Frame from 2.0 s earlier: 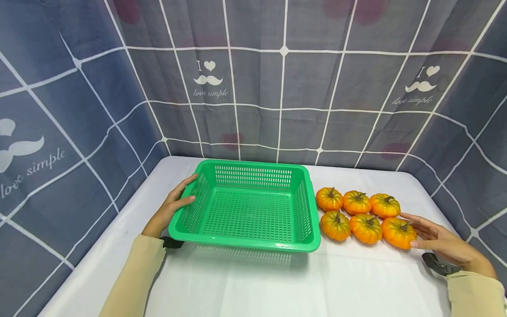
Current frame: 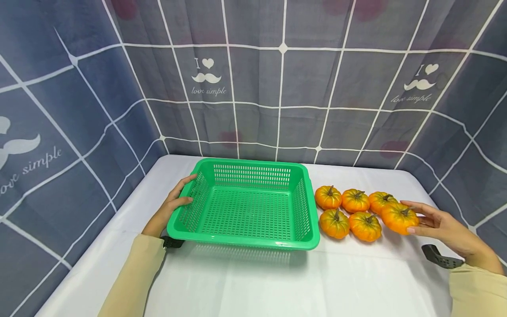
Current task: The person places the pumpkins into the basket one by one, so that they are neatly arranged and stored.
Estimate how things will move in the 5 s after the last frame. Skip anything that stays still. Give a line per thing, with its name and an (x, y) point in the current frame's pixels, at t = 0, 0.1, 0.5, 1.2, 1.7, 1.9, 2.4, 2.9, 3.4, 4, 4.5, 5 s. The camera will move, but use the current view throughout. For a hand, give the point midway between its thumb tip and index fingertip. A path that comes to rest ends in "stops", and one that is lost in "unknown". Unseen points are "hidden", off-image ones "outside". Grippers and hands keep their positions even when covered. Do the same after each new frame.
small orange pumpkin: (399, 218) (398, 218) (392, 212) (380, 205) (364, 199) (358, 197) (344, 195) (332, 193) (320, 190) (304, 190) (293, 189) (282, 186)
right hand: (406, 218) (405, 217) (399, 212) (385, 204) (369, 199) (363, 197) (349, 194) (336, 192) (323, 190) (307, 189) (295, 186) (283, 184)

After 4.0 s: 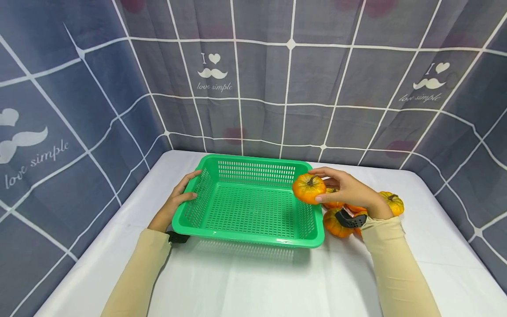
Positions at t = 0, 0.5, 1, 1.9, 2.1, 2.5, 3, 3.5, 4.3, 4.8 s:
small orange pumpkin: (309, 188) (298, 187) (286, 184) (263, 182) (259, 181) (251, 178) (239, 182) (232, 185) (227, 188) (223, 188)
right hand: (312, 188) (300, 184) (288, 182) (263, 178) (260, 178) (251, 177) (238, 180) (230, 183) (225, 187) (223, 184)

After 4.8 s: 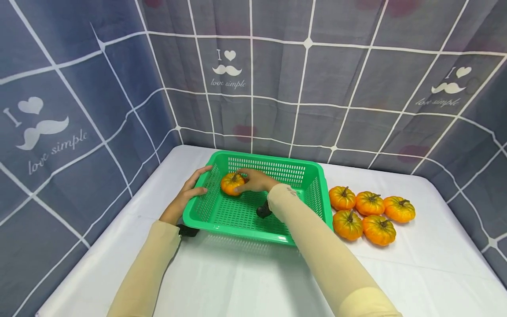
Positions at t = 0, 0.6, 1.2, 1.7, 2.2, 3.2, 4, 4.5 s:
right hand: (232, 181) (241, 181) (252, 178) (265, 174) (287, 171) (326, 180) (354, 200) (376, 205)

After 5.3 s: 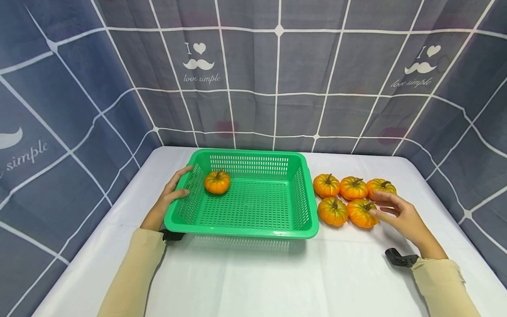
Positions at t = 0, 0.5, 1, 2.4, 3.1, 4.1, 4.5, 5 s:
small orange pumpkin: (363, 213) (362, 213) (363, 213) (361, 203) (344, 196) (311, 187) (298, 183) (286, 176)
right hand: (373, 204) (372, 211) (369, 215) (368, 205) (348, 197) (315, 187) (304, 182) (288, 175)

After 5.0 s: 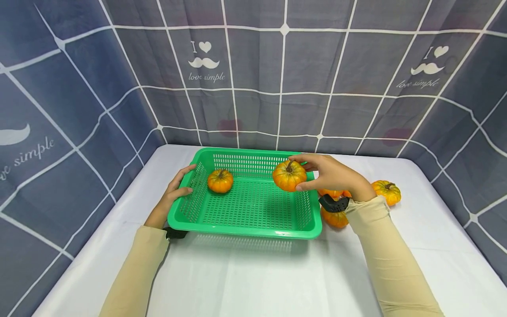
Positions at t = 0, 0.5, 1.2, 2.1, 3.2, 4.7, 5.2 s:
small orange pumpkin: (290, 175) (272, 171) (258, 170) (248, 182) stops
right hand: (292, 175) (274, 169) (259, 169) (248, 180) (247, 181) (262, 162) (277, 160)

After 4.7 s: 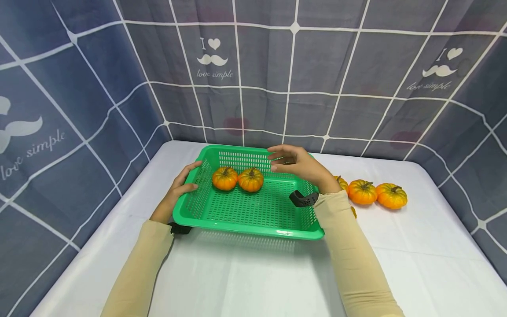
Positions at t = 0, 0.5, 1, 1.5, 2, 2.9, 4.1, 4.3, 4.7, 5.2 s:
right hand: (268, 160) (283, 160) (302, 163) (322, 169) (335, 176) (344, 200) (343, 215) (343, 215) (345, 214) (350, 208)

